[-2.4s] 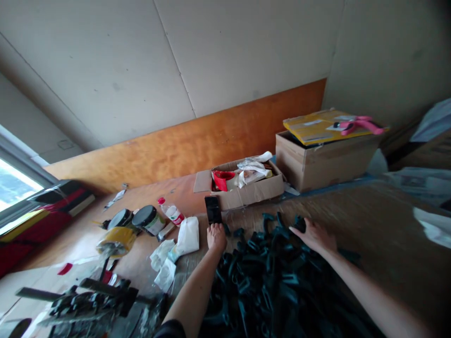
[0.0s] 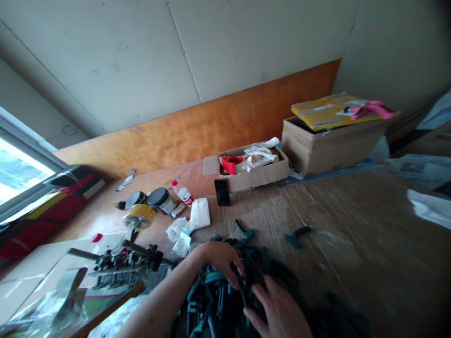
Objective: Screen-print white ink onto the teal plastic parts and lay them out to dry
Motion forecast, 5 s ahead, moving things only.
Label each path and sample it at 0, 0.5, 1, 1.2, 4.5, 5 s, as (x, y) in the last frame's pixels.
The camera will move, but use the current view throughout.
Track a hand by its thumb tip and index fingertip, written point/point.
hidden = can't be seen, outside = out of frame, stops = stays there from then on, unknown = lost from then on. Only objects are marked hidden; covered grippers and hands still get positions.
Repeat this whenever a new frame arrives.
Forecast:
flattened cardboard sheet: (35, 277) (35, 277) (35, 277) (35, 277) outside outside
yellow-edged printing screen: (74, 315) (74, 315) (74, 315) (74, 315) (74, 315) (90, 287)
pile of teal plastic parts: (243, 296) (262, 300) stops
teal T-shaped plastic part: (297, 236) (297, 236) (297, 236) (296, 236) outside outside
left hand: (238, 294)/(245, 284) (230, 194)/(215, 182) (227, 192)/(215, 181) (227, 191)/(215, 181) outside outside

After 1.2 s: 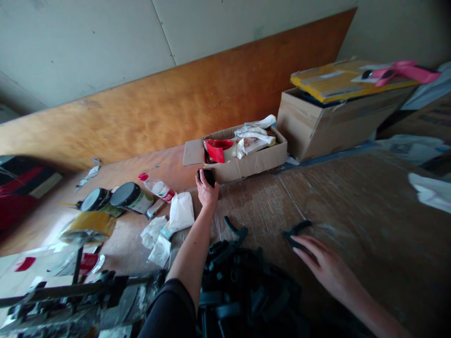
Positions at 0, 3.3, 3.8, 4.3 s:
flattened cardboard sheet: (25, 280) outside outside outside
teal T-shaped plastic part: (295, 232) outside outside hidden
left hand: (216, 183)/(200, 171) outside unknown
right hand: (299, 250)/(290, 240) outside outside outside

